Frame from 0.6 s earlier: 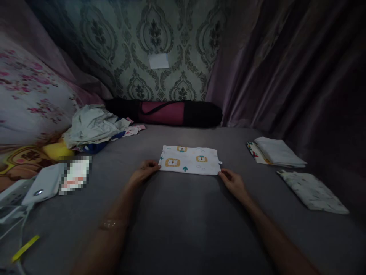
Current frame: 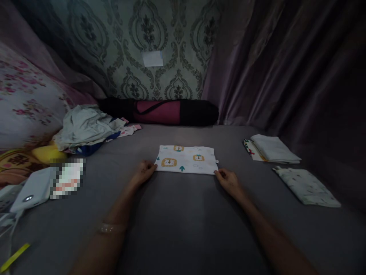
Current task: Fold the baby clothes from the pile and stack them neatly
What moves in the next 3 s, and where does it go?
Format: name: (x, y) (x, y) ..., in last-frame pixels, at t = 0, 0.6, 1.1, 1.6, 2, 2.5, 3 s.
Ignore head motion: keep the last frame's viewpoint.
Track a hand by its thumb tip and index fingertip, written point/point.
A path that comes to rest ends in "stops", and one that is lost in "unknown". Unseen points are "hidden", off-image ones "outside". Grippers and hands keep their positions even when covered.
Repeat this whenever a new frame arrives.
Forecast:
left hand: (157, 166)/(153, 172) (156, 166)/(154, 171) (164, 158)/(162, 156) (180, 156)/(181, 149) (181, 155)/(175, 148) (175, 154)/(166, 149) (174, 155)/(166, 149)
right hand: (216, 171)/(215, 176) (218, 173)/(218, 176) (216, 159)/(213, 158) (184, 159)/(182, 150) (185, 159)/(186, 152) (198, 158)/(199, 151) (206, 158)/(209, 151)

